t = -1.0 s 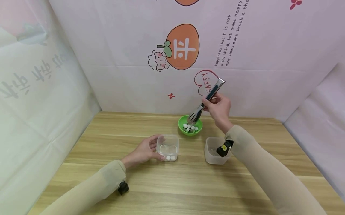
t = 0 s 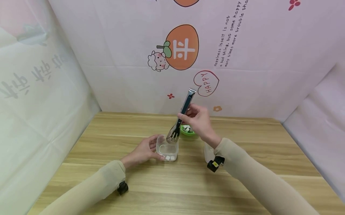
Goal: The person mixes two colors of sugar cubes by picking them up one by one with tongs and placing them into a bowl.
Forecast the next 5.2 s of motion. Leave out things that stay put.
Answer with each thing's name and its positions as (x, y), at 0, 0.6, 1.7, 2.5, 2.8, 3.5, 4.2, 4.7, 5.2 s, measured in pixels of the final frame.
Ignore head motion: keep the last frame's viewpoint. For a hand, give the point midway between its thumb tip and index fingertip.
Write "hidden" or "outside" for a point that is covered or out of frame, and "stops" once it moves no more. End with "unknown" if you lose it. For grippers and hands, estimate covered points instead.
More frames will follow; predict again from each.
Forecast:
metal tongs with dark grips: (181, 116) (172, 128) (173, 126) (174, 126) (175, 126) (179, 120) (200, 105) stops
right hand: (182, 115) (173, 128) (174, 124) (174, 123) (175, 124) (179, 118) (201, 100) stops

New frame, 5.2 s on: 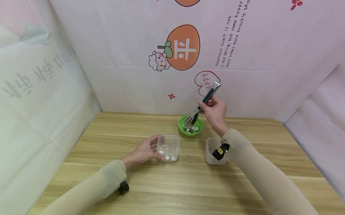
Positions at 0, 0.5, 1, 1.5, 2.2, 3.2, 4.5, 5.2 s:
metal tongs with dark grips: (202, 105) (192, 110) (181, 120) (174, 127) (171, 128) (172, 128) (208, 102) (209, 101)
right hand: (204, 101) (194, 107) (183, 119) (175, 126) (171, 127) (172, 126) (209, 96) (210, 97)

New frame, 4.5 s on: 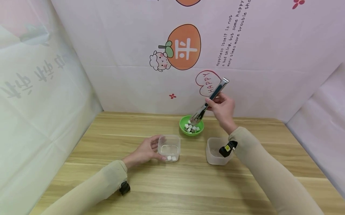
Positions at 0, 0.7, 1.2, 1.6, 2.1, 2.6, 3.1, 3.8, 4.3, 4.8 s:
metal tongs with dark grips: (209, 102) (210, 101) (192, 109) (181, 120) (174, 129) (171, 130) (176, 126) (171, 129) (175, 124) (191, 109)
right hand: (210, 96) (211, 97) (192, 107) (181, 119) (174, 129) (172, 131) (176, 123) (171, 128) (175, 122) (192, 105)

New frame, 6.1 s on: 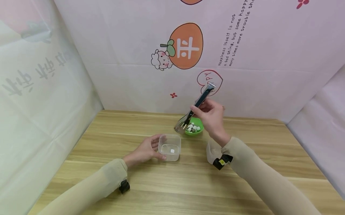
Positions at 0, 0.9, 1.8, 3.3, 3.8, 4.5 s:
metal tongs with dark grips: (195, 109) (179, 127) (180, 129) (209, 109) (210, 110) (212, 121)
right hand: (196, 106) (180, 125) (180, 127) (210, 104) (211, 107) (213, 119)

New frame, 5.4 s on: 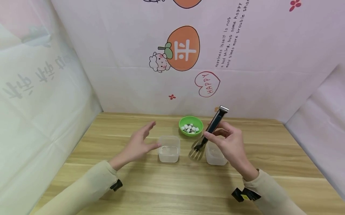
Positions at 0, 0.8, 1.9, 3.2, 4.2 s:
metal tongs with dark grips: (209, 133) (206, 142) (209, 149) (231, 140) (255, 152)
left hand: (161, 132) (160, 136) (158, 135) (154, 135) (153, 138)
right hand: (210, 130) (205, 139) (215, 145) (243, 147) (267, 161)

